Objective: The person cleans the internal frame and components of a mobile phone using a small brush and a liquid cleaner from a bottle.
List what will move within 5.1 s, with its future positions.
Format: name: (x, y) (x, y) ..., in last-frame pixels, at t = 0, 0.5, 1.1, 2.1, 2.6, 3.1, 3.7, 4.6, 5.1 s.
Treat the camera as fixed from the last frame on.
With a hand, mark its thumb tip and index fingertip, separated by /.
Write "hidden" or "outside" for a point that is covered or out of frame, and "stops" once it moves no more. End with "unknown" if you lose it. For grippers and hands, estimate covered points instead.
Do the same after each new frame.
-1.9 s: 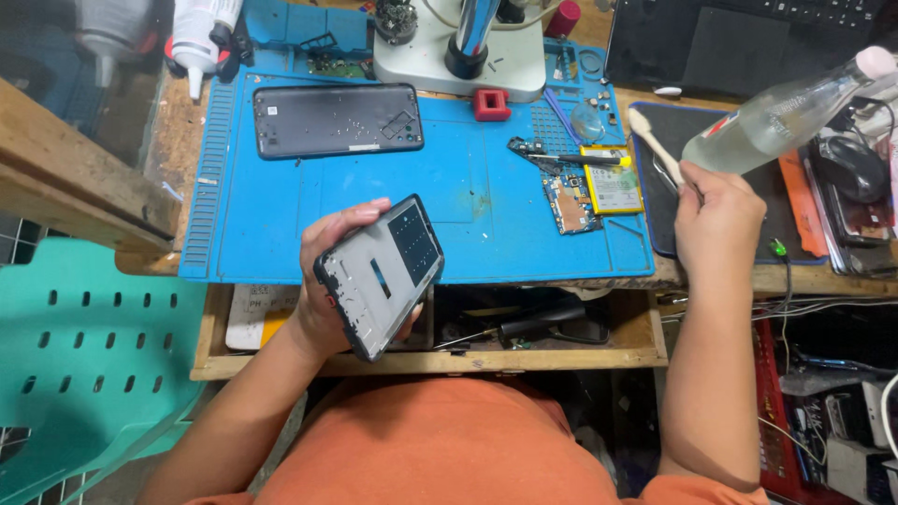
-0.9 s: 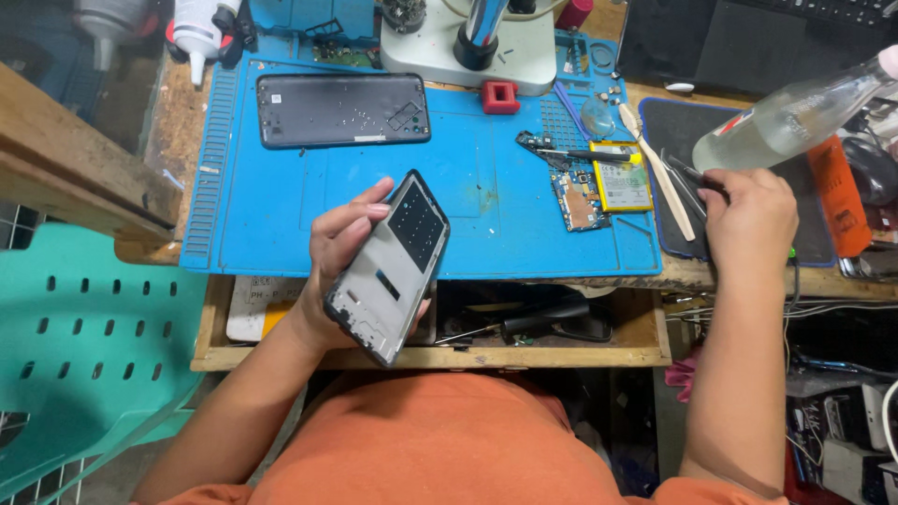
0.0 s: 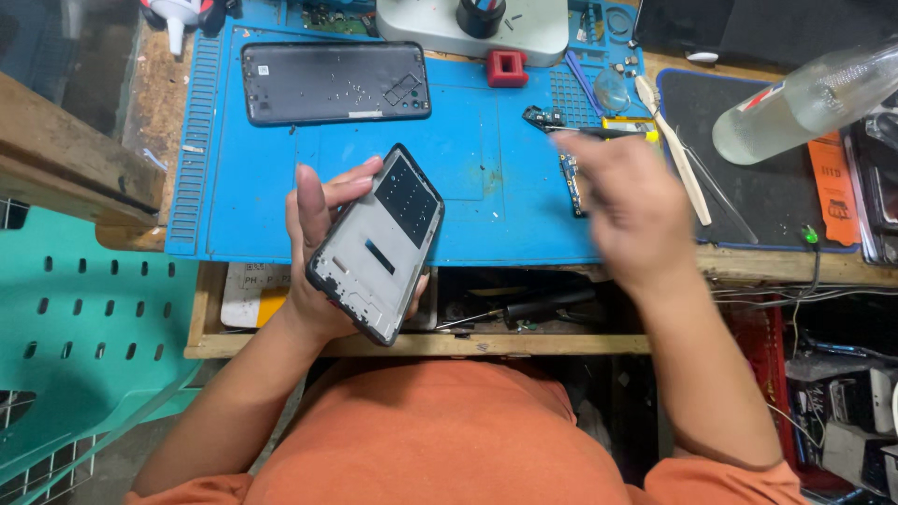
phone inner frame with black rim: (377, 244) (403, 242) (428, 263) (427, 257) (435, 261) (417, 264) (394, 255) (381, 224) (391, 229)
metal craft knife: (660, 181) (583, 201) (585, 197) (591, 210) (591, 209) (590, 223) (594, 200) (576, 221) (578, 221)
left hand: (432, 272)/(302, 173) (445, 283)/(363, 148) (431, 278)/(447, 248) (439, 284)/(435, 213) (444, 297)/(449, 242) (420, 277)/(410, 256) (438, 316)/(370, 199) (421, 274)/(357, 104) (440, 278)/(406, 138)
right hand: (599, 185)/(570, 143) (480, 213)/(453, 200) (478, 220)/(457, 210) (478, 221)/(456, 204) (480, 231)/(458, 216) (481, 244)/(464, 235) (471, 207)/(459, 201) (471, 223)/(460, 216) (475, 232)/(456, 217)

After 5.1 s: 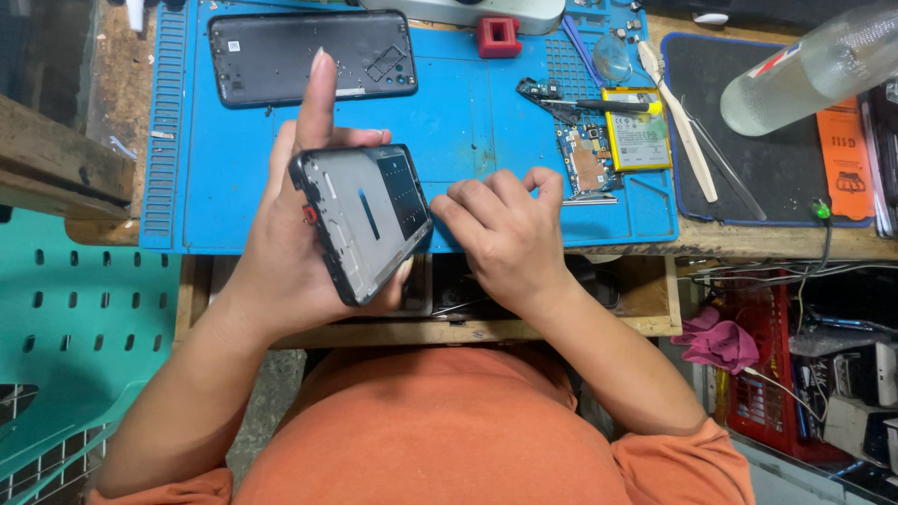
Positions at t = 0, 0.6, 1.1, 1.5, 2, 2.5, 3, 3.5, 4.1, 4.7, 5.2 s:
phone inner frame with black rim: (363, 219) (390, 250) (381, 249) (369, 256) (400, 286) (389, 286) (397, 285) (401, 287) (412, 288) (411, 287) (339, 189)
metal craft knife: (570, 202) (569, 210) (567, 210) (566, 209) (561, 227) (565, 253) (568, 260) (569, 234) (566, 233) (566, 228) (635, 245)
left hand: (421, 269)/(372, 117) (424, 285)/(379, 128) (423, 300)/(363, 139) (418, 314)/(335, 141) (394, 281)/(409, 270) (386, 286)/(386, 273) (382, 287)/(398, 287) (400, 291)/(408, 286) (414, 311)/(437, 307) (413, 306)/(434, 306) (353, 249)/(304, 75)
right hand: (461, 215)/(440, 201) (463, 216)/(447, 208) (458, 223)/(445, 213) (460, 228)/(443, 217) (463, 242)/(440, 225) (458, 257)/(439, 242) (458, 269)/(436, 253) (457, 236)/(446, 220) (460, 240)/(439, 221) (454, 238)/(437, 220) (504, 210)/(502, 198)

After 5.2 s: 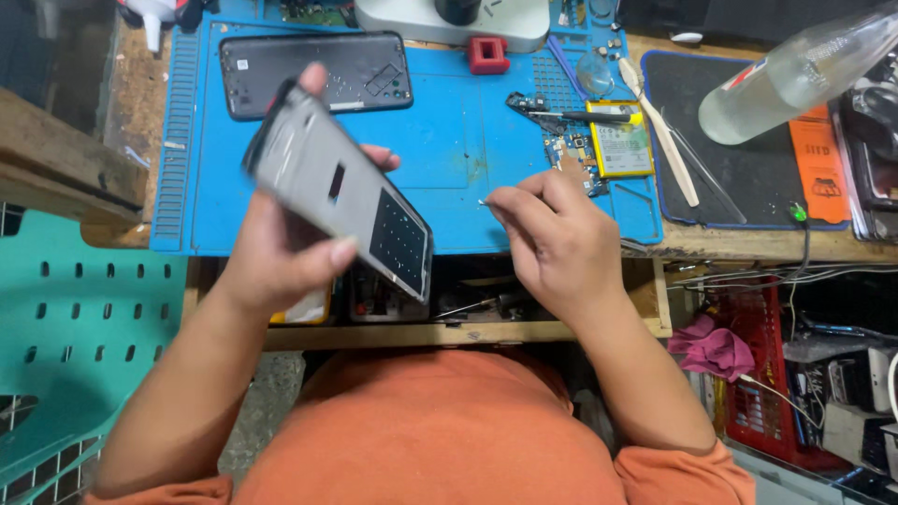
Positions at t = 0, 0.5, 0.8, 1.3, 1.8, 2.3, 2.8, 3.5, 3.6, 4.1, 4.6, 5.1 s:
phone inner frame with black rim: (341, 192) (360, 168) (370, 166) (378, 163) (382, 164) (383, 168) (384, 166) (385, 168) (389, 169) (388, 172) (386, 164) (387, 165)
metal craft knife: (623, 244) (556, 228) (544, 231) (544, 233) (547, 241) (551, 243) (553, 240) (556, 253) (555, 248) (568, 241) (566, 230) (563, 228)
left hand: (354, 248)/(309, 87) (351, 173)/(357, 97) (366, 174)/(366, 96) (384, 174)/(382, 101) (399, 186)/(383, 95) (401, 196)/(384, 105) (399, 200)/(385, 107) (402, 199)/(390, 107) (406, 203)/(386, 109) (402, 205)/(394, 117) (393, 198)/(400, 129) (399, 200)/(404, 132)
right hand: (498, 214)/(496, 202) (457, 243)/(437, 225) (454, 238)/(424, 219) (449, 245)/(426, 225) (449, 255)/(428, 233) (451, 259)/(431, 239) (454, 255)/(434, 236) (446, 264)/(437, 238) (450, 264)/(438, 238) (465, 245)/(448, 232) (458, 243)/(444, 231) (464, 244)/(441, 229)

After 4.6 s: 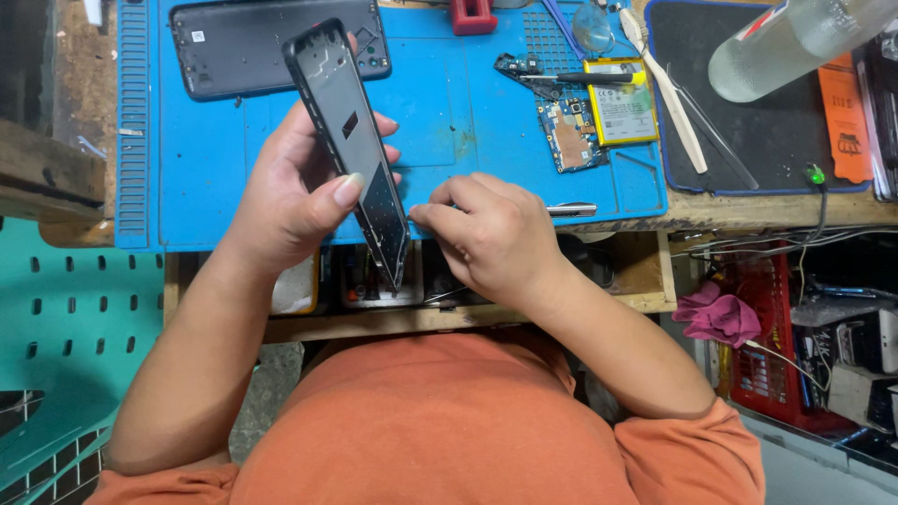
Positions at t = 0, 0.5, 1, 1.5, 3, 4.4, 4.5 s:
phone inner frame with black rim: (349, 146) (350, 146) (352, 151) (339, 148) (345, 134) (317, 173) (325, 175)
metal craft knife: (551, 210) (549, 208) (553, 214) (579, 206) (519, 159) (834, 212) (846, 191)
left hand: (355, 184)/(366, 106) (362, 186)/(370, 109) (371, 199)/(368, 113) (341, 178)/(342, 76) (340, 136)/(352, 80) (357, 236)/(279, 105) (361, 238)/(286, 117)
right hand: (437, 228)/(420, 216) (443, 229)/(416, 214) (441, 231)/(419, 218) (463, 206)/(447, 194) (403, 163)/(374, 142) (791, 169)/(790, 147) (794, 153)/(793, 139)

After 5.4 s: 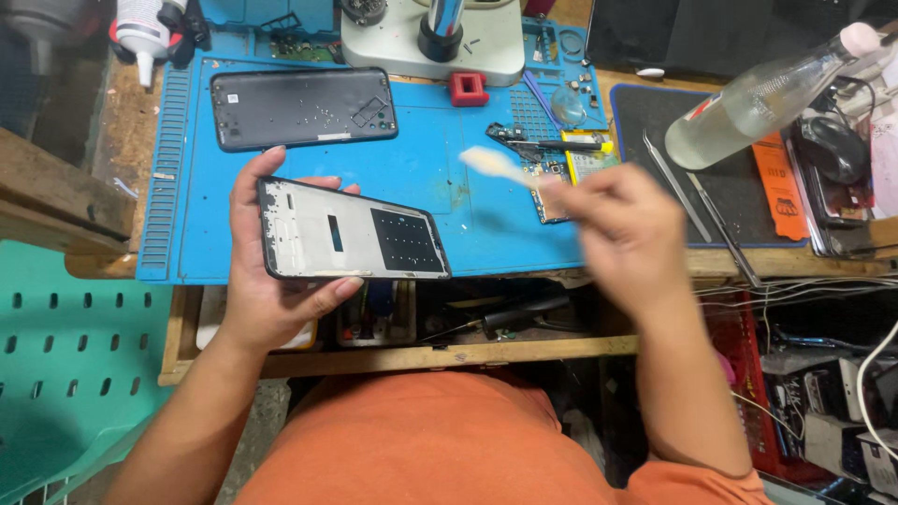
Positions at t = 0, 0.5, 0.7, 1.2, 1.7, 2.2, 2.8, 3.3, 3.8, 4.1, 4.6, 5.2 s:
phone inner frame with black rim: (351, 233) (358, 243) (366, 255) (373, 254) (383, 255) (381, 264) (383, 271) (397, 290) (393, 291) (384, 287) stops
cream toothbrush: (540, 185) (513, 225) (507, 261) (517, 283) (519, 279) (498, 289) (507, 266) (503, 279) (500, 285) (503, 281) (548, 271) (435, 248)
left hand: (359, 284)/(276, 164) (376, 292)/(283, 172) (390, 299)/(297, 187) (403, 296)/(313, 200) (415, 304)/(322, 213) (414, 313)/(327, 225) (417, 313)/(335, 230) (429, 333)/(373, 299) (428, 330)/(363, 313) (414, 328)/(342, 300) (410, 328)/(334, 299) (410, 335)/(347, 303)
right hand: (585, 215)/(555, 187) (556, 254)/(510, 224) (534, 270)/(499, 246) (550, 293)/(516, 267) (549, 307)/(516, 276) (528, 321)/(501, 290) (544, 292)/(504, 257) (554, 313)/(522, 279) (537, 327)/(507, 297) (528, 315)/(497, 287) (513, 298)/(513, 264) (439, 290)/(435, 283)

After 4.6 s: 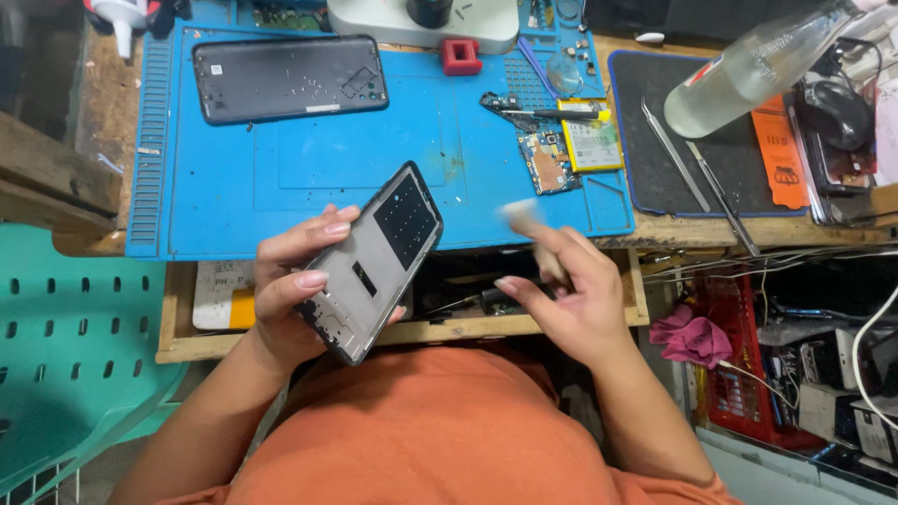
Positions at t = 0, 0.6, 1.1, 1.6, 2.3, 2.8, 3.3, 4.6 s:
phone inner frame with black rim: (370, 264) (372, 267) (366, 262) (360, 257) (366, 259) (363, 257) (362, 256) (278, 225)
cream toothbrush: (546, 251) (429, 228) (485, 280) (528, 277) (431, 267) (406, 261) (424, 238) (641, 268)
left hand: (403, 307)/(323, 276) (404, 315)/(337, 279) (402, 310)/(324, 270) (399, 302)/(311, 255) (400, 310)/(334, 261) (400, 304)/(329, 258) (399, 305)/(326, 259) (277, 274)/(159, 182)
right hand: (510, 278)/(510, 243) (434, 270)/(430, 262) (462, 330)/(472, 330) (529, 299)/(521, 275) (410, 284)/(403, 274) (408, 274)/(398, 268) (411, 276)/(407, 273) (644, 301)/(657, 257)

